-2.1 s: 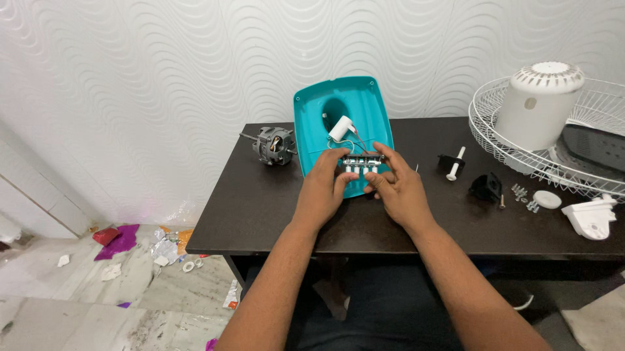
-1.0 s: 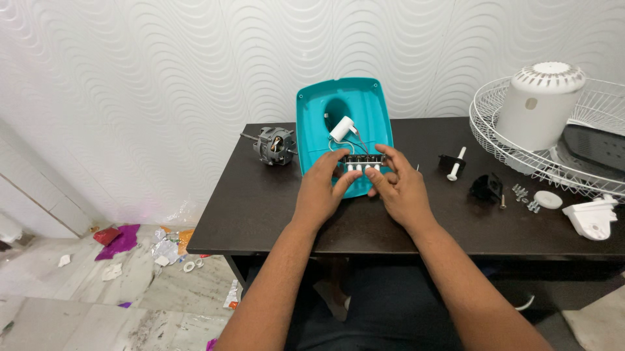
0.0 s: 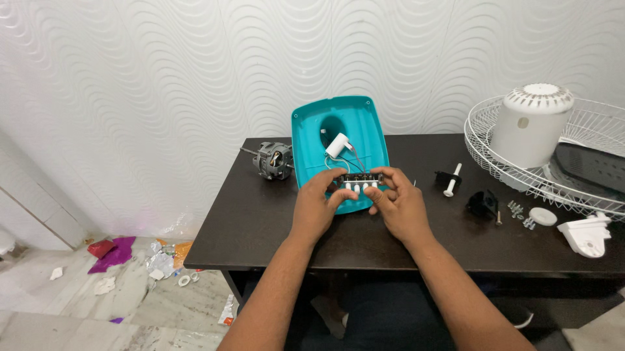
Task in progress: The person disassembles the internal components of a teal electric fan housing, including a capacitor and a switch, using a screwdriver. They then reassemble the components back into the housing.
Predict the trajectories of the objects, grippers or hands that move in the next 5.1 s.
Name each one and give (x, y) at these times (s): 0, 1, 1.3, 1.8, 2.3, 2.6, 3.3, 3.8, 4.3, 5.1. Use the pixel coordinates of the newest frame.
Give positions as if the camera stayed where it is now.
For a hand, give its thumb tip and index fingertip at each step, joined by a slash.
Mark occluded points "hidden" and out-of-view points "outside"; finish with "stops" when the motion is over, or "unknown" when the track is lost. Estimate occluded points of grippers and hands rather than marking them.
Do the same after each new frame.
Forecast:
four-button switch assembly: (361, 181) (364, 180) (365, 179) (363, 178) (366, 174) (363, 175) (355, 177) (347, 182) (361, 185) (338, 224)
left hand: (358, 193)/(343, 172) (364, 192)/(348, 169) (363, 193)/(348, 169) (361, 190)/(347, 168) (359, 188)/(347, 160) (353, 191)/(348, 160) (342, 190)/(341, 162) (342, 184)/(334, 161) (351, 177)/(347, 168) (315, 175)/(316, 170)
right hand: (365, 188)/(372, 172) (379, 194)/(378, 165) (380, 194)/(378, 164) (369, 192)/(375, 166) (373, 187)/(386, 154) (373, 190)/(380, 163) (359, 195)/(369, 170) (359, 196)/(366, 180) (371, 196)/(379, 176) (345, 226)/(345, 211)

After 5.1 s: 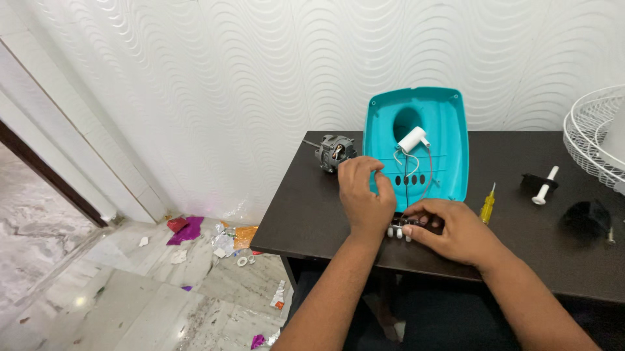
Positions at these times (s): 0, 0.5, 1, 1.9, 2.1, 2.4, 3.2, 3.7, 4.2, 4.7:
four-button switch assembly: (402, 226) (422, 238) stops
yellow-handled screwdriver: (487, 206) (487, 206) (487, 206) (482, 205) (481, 206) (469, 215) (521, 165) (519, 184) (502, 172) (497, 182)
white cylindrical capacitor: (412, 139) (412, 139) (412, 139) (412, 139) (412, 139) (412, 139) (424, 145) (418, 148) (417, 149) (410, 148)
teal plastic fan housing: (415, 148) (415, 148) (415, 148) (415, 148) (415, 148) (415, 148) (421, 159) (415, 163) (413, 161) (411, 159)
left hand: (379, 173)/(381, 167) (376, 173)/(376, 166) (389, 178)/(392, 173) (398, 181)/(399, 175) (399, 182)/(400, 175) (413, 180)/(415, 167) (423, 155)/(420, 134) (422, 157)/(415, 139) (419, 155)/(410, 141) (415, 154)/(407, 142)
right hand: (407, 229)/(407, 213) (468, 188)/(462, 177) (455, 200)/(469, 180) (454, 207)/(461, 197) (452, 205)/(467, 190) (439, 213)/(476, 178) (501, 175)/(514, 156) (475, 180)/(495, 177) (452, 177)/(466, 157) (452, 170)/(464, 166)

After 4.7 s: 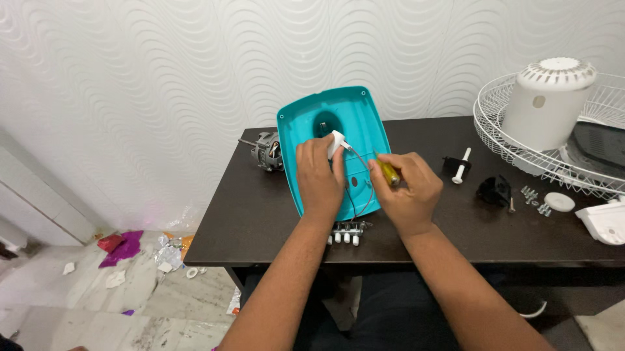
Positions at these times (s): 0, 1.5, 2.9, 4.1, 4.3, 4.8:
yellow-handled screwdriver: (387, 171) (380, 179) (396, 181) (391, 176) stops
white cylindrical capacitor: (334, 143) (338, 143) (355, 148) (353, 149) stops
teal plastic fan housing: (336, 154) (334, 153) (349, 157) (348, 159) stops
left hand: (341, 149)/(331, 138) (343, 150)/(333, 133) (359, 156)/(352, 140) stops
right hand: (372, 161)/(382, 157) (367, 173)/(374, 167) (387, 171)/(392, 176) (377, 172)/(386, 167) (377, 169)/(386, 167) (373, 166)/(385, 164)

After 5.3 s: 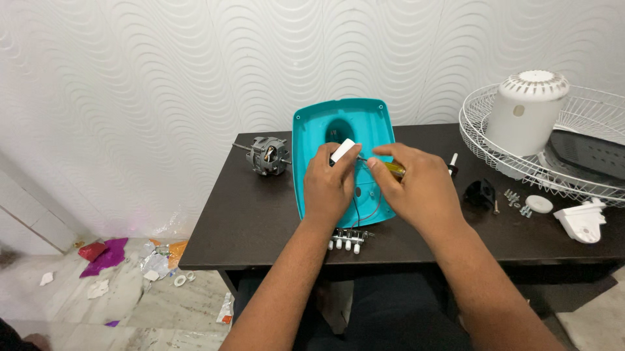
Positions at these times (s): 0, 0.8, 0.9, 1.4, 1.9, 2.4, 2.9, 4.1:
yellow-handled screwdriver: (388, 167) (386, 166) (382, 166) (381, 168) (383, 166) (379, 171) stops
right hand: (371, 163)/(377, 155) (369, 163)/(382, 159) (368, 168)/(376, 160) (370, 169)/(376, 159) (370, 163)/(378, 156) (369, 171)/(374, 158) (360, 172)/(367, 165) (361, 171)/(370, 164)

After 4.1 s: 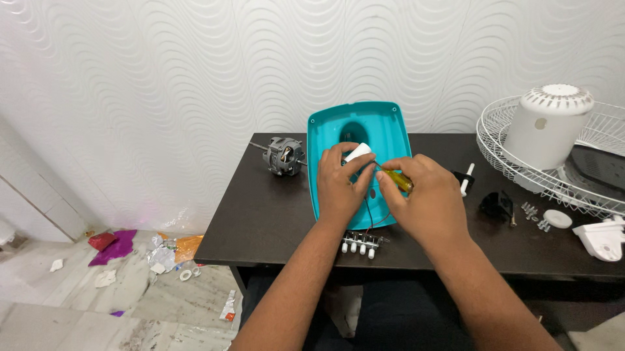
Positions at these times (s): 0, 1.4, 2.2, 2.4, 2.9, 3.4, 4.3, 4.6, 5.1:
yellow-handled screwdriver: (395, 177) (398, 182) (397, 185) (400, 179) (404, 179) (398, 183) (421, 191) (418, 199) (417, 209)
right hand: (382, 175)/(391, 168) (385, 176)/(395, 171) (385, 180)/(394, 172) (387, 180)/(388, 166) (388, 172)/(397, 168) (386, 182)/(382, 170) (416, 190)/(416, 179) (407, 206)/(412, 190) (404, 216)/(411, 192)

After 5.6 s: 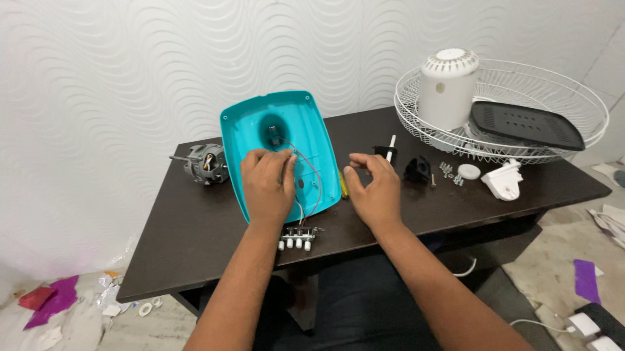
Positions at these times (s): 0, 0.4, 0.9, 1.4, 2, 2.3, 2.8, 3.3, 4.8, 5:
small metal screw: hidden hidden (316, 174) (337, 172) (474, 194) (467, 185) stops
left hand: (295, 158)/(290, 153) (314, 165)/(308, 165) (316, 169)/(312, 172) (299, 159)/(301, 154) (275, 158)/(247, 131) (274, 159)/(247, 134) (275, 159)/(255, 136) stops
right hand: (349, 171)/(352, 158) (332, 178)/(333, 167) (317, 179)/(321, 173) (338, 173)/(342, 172) (475, 192)/(481, 191) (473, 187)/(475, 186) (473, 186)/(475, 181) (474, 184)/(477, 176) (472, 172)/(481, 173) (472, 181)/(479, 179)

